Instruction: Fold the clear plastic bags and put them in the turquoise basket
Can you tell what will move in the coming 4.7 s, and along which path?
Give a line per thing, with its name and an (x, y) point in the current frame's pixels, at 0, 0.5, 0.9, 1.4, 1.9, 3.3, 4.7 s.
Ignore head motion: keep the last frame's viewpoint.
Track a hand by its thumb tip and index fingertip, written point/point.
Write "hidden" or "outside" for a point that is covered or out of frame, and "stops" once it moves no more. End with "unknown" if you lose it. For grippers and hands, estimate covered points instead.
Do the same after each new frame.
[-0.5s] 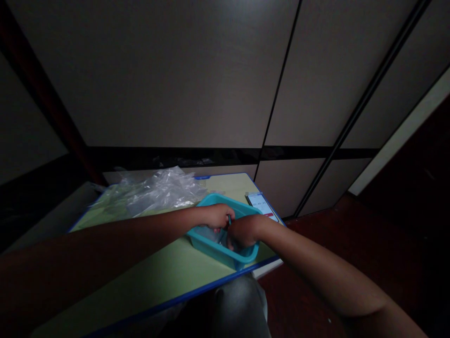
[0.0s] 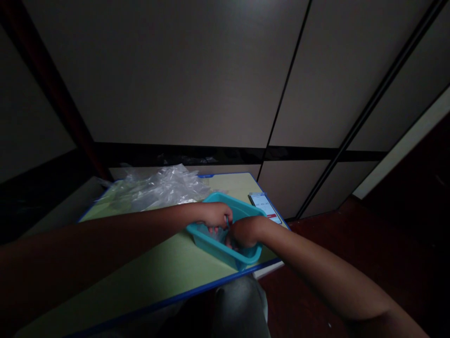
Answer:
turquoise plastic basket: (226, 232) (226, 232) (226, 232) (226, 232) (226, 232) (239, 183) (235, 178)
folded clear plastic bag: (222, 238) (230, 241) (233, 240) (228, 238) (231, 240) (242, 187) hidden
left hand: (224, 229)/(230, 229) (232, 224)/(238, 224) (233, 222)/(239, 224) (237, 216)/(234, 221) (229, 230)/(231, 233) (133, 203)/(134, 205) (140, 193)/(144, 199)
right hand: (240, 248)/(231, 254) (241, 246)/(233, 250) (248, 222)/(236, 223) (248, 240)/(236, 254) (249, 234)/(238, 248) (256, 176)/(255, 179) (179, 190)/(186, 181)

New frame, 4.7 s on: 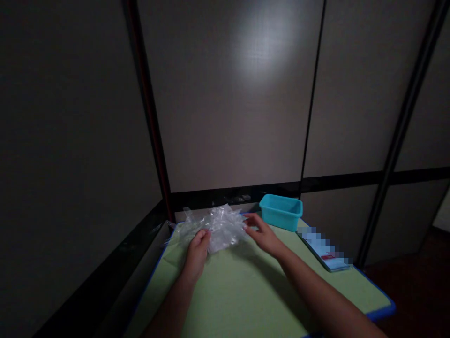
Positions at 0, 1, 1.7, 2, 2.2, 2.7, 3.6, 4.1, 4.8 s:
clear plastic glove-shaped bag: (222, 236) (230, 249) (232, 249) (229, 252) (234, 248) (235, 239) (235, 257) (239, 259) (236, 254)
left hand: (214, 230)/(212, 236) (224, 234)/(229, 250) (232, 241)/(230, 245) (215, 229)/(222, 241) (223, 234)/(232, 239) (225, 235)/(227, 235) (230, 240)/(226, 254) (233, 253)/(228, 254) (231, 244)/(225, 239)
right hand: (244, 226)/(244, 218) (236, 242)/(238, 246) (241, 233)/(244, 243) (242, 232)/(243, 242) (246, 226)/(247, 237) (247, 227)/(248, 221) (242, 232)/(246, 240) (252, 220)/(250, 230) (253, 222)/(252, 233)

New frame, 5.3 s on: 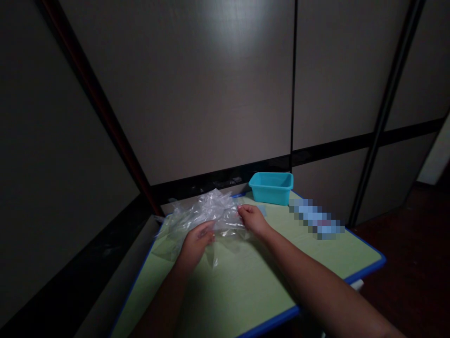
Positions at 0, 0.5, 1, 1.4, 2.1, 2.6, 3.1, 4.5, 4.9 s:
clear plastic glove-shaped bag: (224, 230) (223, 236) (219, 241) (217, 249) (215, 237) (216, 236) (225, 228) (233, 226) (235, 226)
left hand: (218, 231)/(217, 224) (212, 225)/(215, 221) (195, 222)/(204, 220) (206, 222)/(211, 225) (211, 226)/(209, 225) (205, 222)/(206, 227) (218, 232)/(213, 236) (226, 239)/(228, 239) (233, 249)/(233, 255)
right hand: (236, 205)/(239, 217) (235, 207)/(235, 216) (230, 215)/(236, 223) (225, 234)/(231, 235) (235, 208)/(231, 217) (234, 211)/(230, 215) (235, 208)/(237, 213) (240, 202)/(243, 206) (246, 196)/(245, 200)

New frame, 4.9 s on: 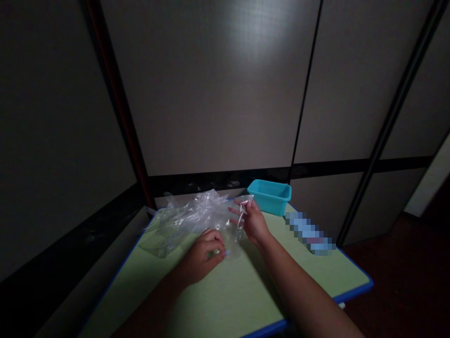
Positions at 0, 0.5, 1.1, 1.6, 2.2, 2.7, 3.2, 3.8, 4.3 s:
clear plastic glove-shaped bag: (230, 229) (217, 233) (209, 261) (207, 245) (211, 260) (213, 237) (209, 236) (207, 252) (213, 250)
left hand: (225, 252)/(224, 259) (197, 216)/(215, 234) (202, 225)/(208, 225) (194, 218)/(200, 209) (211, 251)/(221, 245) (213, 238)/(216, 234) (179, 215)/(209, 224) (197, 229)/(193, 227) (191, 219)/(192, 223)
right hand: (245, 200)/(243, 205) (233, 211)/(228, 201) (226, 227)/(215, 225) (226, 235)/(226, 212) (234, 217)/(219, 219) (237, 207)/(232, 207) (233, 220)/(230, 201) (231, 235)/(226, 208) (238, 240)/(236, 214)

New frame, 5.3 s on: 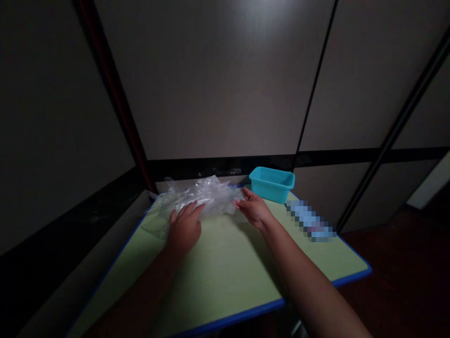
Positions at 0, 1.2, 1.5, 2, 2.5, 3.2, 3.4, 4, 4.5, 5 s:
clear plastic glove-shaped bag: (217, 206) (238, 263) (233, 273) (224, 281) (217, 268) (216, 271) (218, 271) (216, 273) (216, 276) (224, 271)
left hand: (195, 222)/(204, 205) (174, 197)/(194, 201) (234, 285)/(242, 242) (228, 284)/(236, 236) (217, 233)/(217, 217) (215, 230)/(213, 228) (214, 228)/(213, 229) (221, 234)/(221, 231) (224, 239)/(226, 243) (228, 249)/(235, 234)
right hand: (234, 203)/(238, 185) (270, 261)/(255, 227) (269, 237)/(272, 215) (243, 301)/(242, 254) (236, 282)/(235, 245) (235, 293)/(236, 245) (237, 290)/(239, 245) (240, 280)/(242, 249) (247, 272)/(245, 248) (251, 261)/(251, 234)

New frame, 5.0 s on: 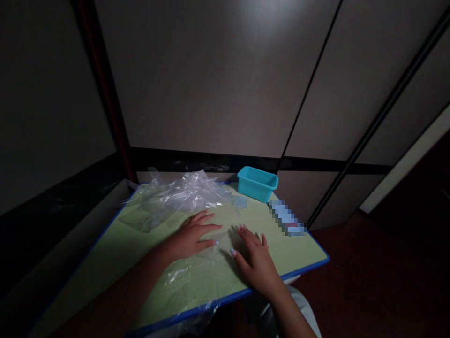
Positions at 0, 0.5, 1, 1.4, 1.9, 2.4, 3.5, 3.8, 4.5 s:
right hand: (235, 253)/(236, 229) (218, 253)/(221, 230) (239, 242)/(240, 224) (234, 317)/(220, 292) (212, 331)/(199, 299) (220, 294)/(215, 264) (209, 321)/(215, 262) (218, 293)/(228, 249) (236, 308)/(235, 266)

